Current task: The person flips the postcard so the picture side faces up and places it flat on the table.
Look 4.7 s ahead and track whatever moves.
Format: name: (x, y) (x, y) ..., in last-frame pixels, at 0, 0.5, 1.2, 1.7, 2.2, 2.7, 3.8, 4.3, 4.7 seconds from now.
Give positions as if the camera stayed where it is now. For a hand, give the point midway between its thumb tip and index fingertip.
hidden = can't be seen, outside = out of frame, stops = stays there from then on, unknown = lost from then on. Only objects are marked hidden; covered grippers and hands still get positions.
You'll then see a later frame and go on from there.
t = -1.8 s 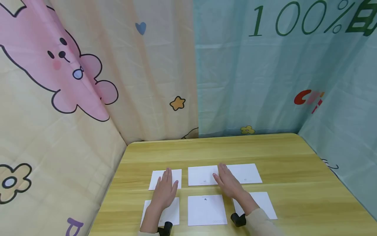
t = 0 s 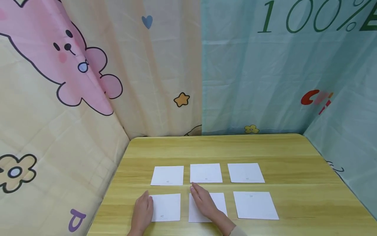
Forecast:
right hand: (191, 186) (187, 189) (185, 195) (181, 196) (180, 197) (177, 194) (179, 199) stops

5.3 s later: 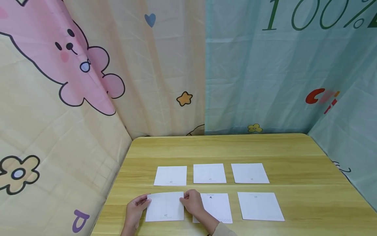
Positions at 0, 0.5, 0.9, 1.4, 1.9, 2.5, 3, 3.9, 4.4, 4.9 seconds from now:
left hand: (148, 199) (147, 199) (147, 200) (147, 200) (146, 197) (145, 195) (144, 195) (144, 197) (140, 196) (139, 198)
right hand: (180, 201) (180, 201) (179, 201) (179, 199) (179, 197) (180, 194) (180, 193) (180, 194) (179, 196) (179, 198)

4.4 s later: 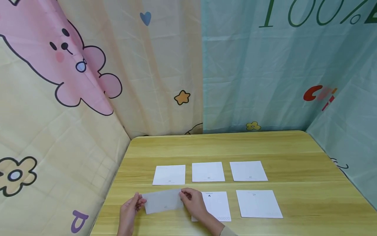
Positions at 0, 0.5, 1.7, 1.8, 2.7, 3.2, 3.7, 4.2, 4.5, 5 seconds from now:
postcard with blue front and white Chinese characters: (163, 201) (162, 202) (161, 204) (161, 204) (164, 209) (165, 210) (164, 208) stops
left hand: (139, 196) (138, 198) (139, 203) (140, 204) (143, 212) (145, 213) (144, 211) stops
right hand: (178, 195) (178, 197) (179, 201) (179, 201) (181, 210) (178, 212) (175, 211) stops

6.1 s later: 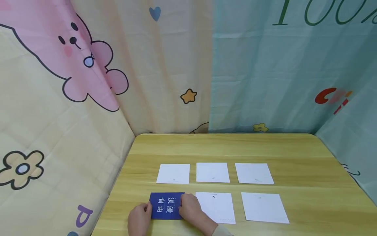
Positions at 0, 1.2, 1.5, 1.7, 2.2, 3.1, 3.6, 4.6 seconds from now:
left hand: (146, 208) (148, 211) (148, 212) (148, 213) (148, 213) (148, 214) (148, 213) (173, 201)
right hand: (179, 210) (180, 210) (180, 210) (180, 210) (179, 210) (179, 210) (179, 210) (198, 203)

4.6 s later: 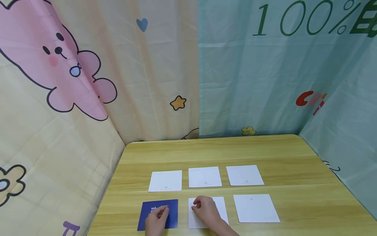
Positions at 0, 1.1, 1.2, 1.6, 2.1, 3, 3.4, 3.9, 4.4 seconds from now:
left hand: (166, 209) (187, 210) stops
right hand: (192, 208) (229, 208) (229, 209) (230, 209) (230, 211) (227, 213) stops

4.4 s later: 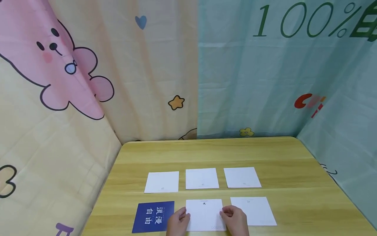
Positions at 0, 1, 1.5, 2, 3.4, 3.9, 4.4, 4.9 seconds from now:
white postcard with small dark emblem: (205, 215) (205, 215) (205, 215) (205, 214) (205, 214) (204, 212) (203, 209) (203, 207)
left hand: (186, 212) (185, 212) (186, 211) (184, 211) (185, 207) (183, 204) (182, 202) (181, 202)
right hand: (221, 214) (221, 214) (221, 214) (221, 214) (221, 212) (221, 207) (221, 203) (222, 201)

